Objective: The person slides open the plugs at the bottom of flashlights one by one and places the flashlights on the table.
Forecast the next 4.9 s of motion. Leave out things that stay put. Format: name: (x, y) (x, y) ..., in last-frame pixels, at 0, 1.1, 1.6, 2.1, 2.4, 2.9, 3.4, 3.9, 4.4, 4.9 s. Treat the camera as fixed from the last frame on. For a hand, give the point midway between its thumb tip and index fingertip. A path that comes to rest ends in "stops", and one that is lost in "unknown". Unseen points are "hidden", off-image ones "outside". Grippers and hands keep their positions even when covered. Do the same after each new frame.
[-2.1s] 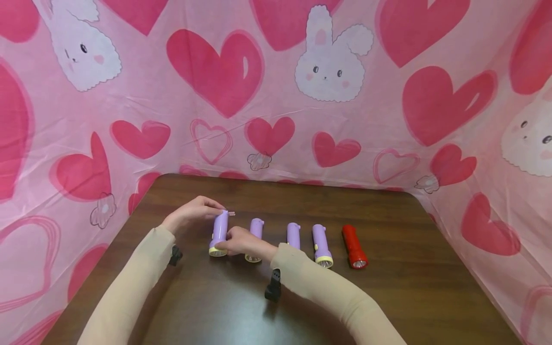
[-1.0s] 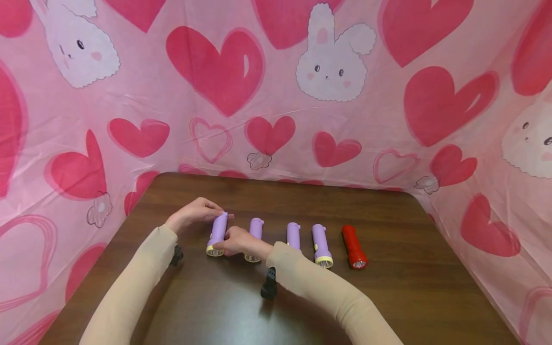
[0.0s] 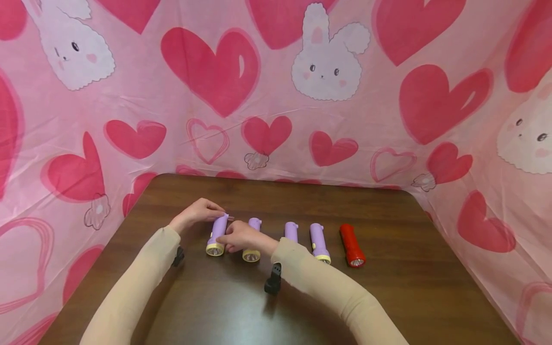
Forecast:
right hand: (218, 244) (242, 233) (253, 232) (255, 239) (256, 241) (253, 246) (251, 248) stops

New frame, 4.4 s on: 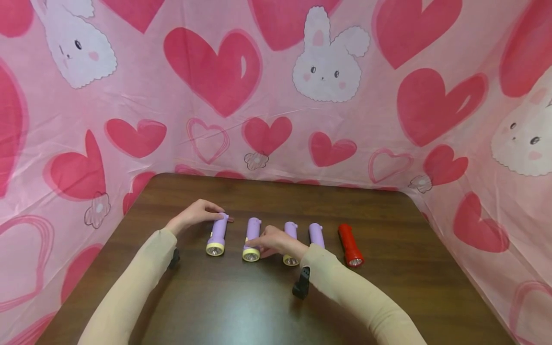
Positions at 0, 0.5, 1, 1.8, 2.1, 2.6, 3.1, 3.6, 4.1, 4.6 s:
purple flashlight with yellow rim: (252, 239) (252, 239) (253, 239) (254, 234) (255, 233) (257, 232) (259, 229) (259, 228) stops
left hand: (222, 217) (221, 217) (222, 217) (221, 217) (221, 214) (223, 208) (232, 204) (243, 202) (251, 201) (255, 201)
right hand: (251, 248) (250, 249) (251, 250) (253, 245) (255, 244) (255, 243) (257, 241) (259, 238) (260, 237) (262, 235)

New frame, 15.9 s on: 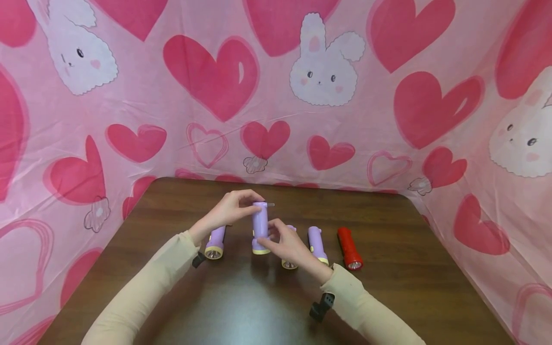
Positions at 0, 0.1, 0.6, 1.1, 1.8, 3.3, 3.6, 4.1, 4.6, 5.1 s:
purple flashlight with yellow rim: (260, 227) (260, 227) (258, 228) (256, 230) (255, 232) (253, 237) stops
left hand: (261, 207) (261, 207) (258, 208) (257, 209) (257, 211) (256, 217) (254, 219) stops
right hand: (261, 236) (261, 237) (259, 239) (257, 240) (256, 240) (253, 246) stops

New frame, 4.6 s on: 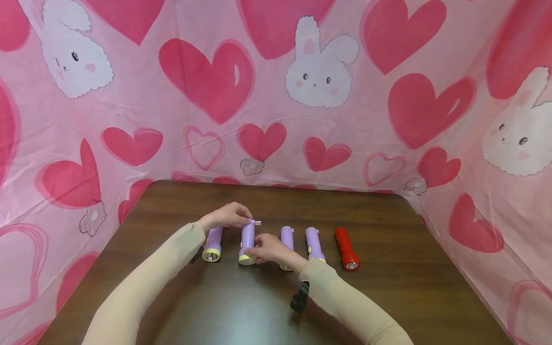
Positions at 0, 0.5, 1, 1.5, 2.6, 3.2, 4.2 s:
right hand: (247, 253) (248, 250) (250, 249) (251, 249) (260, 240) (268, 237) (283, 238)

